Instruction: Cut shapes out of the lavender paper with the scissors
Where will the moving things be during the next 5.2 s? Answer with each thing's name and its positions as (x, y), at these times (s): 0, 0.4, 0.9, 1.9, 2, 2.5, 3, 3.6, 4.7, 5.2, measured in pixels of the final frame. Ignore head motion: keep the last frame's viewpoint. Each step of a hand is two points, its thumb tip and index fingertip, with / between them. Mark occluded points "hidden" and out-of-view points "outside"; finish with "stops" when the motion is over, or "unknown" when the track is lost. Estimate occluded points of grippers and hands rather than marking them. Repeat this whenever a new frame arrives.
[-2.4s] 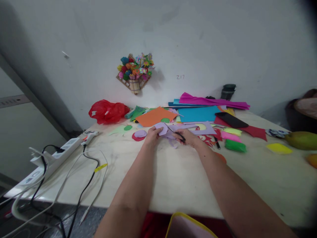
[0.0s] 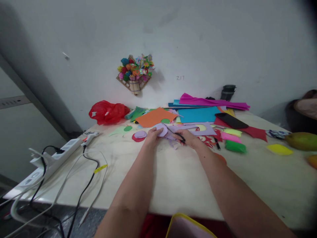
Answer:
right hand: (169, 136)/(176, 139) (169, 137)/(176, 139) (169, 136)/(175, 139) (169, 137)/(176, 139) (169, 137)/(176, 139) (169, 136)/(175, 139) (169, 136)/(175, 139) (168, 137)/(175, 139) (170, 132)/(174, 131) (166, 135)/(171, 138)

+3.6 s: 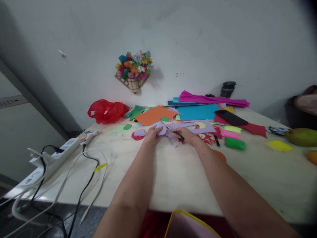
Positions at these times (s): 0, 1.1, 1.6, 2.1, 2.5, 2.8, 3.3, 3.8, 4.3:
small lavender paper piece: (161, 128) (164, 128) (159, 126) (159, 126) (159, 126) (159, 126) (159, 126) (164, 128) (170, 130)
left hand: (164, 127)/(163, 125) (167, 127)/(165, 126) (161, 123)/(159, 122) (160, 123)/(159, 122) (160, 124)/(160, 122) (162, 123)/(160, 122) (161, 123)/(160, 121) (168, 125)/(165, 125) (174, 132)/(170, 131)
right hand: (168, 135)/(175, 137) (169, 130)/(174, 129) (165, 133)/(171, 136) (166, 138)/(170, 135) (166, 135)/(169, 132) stops

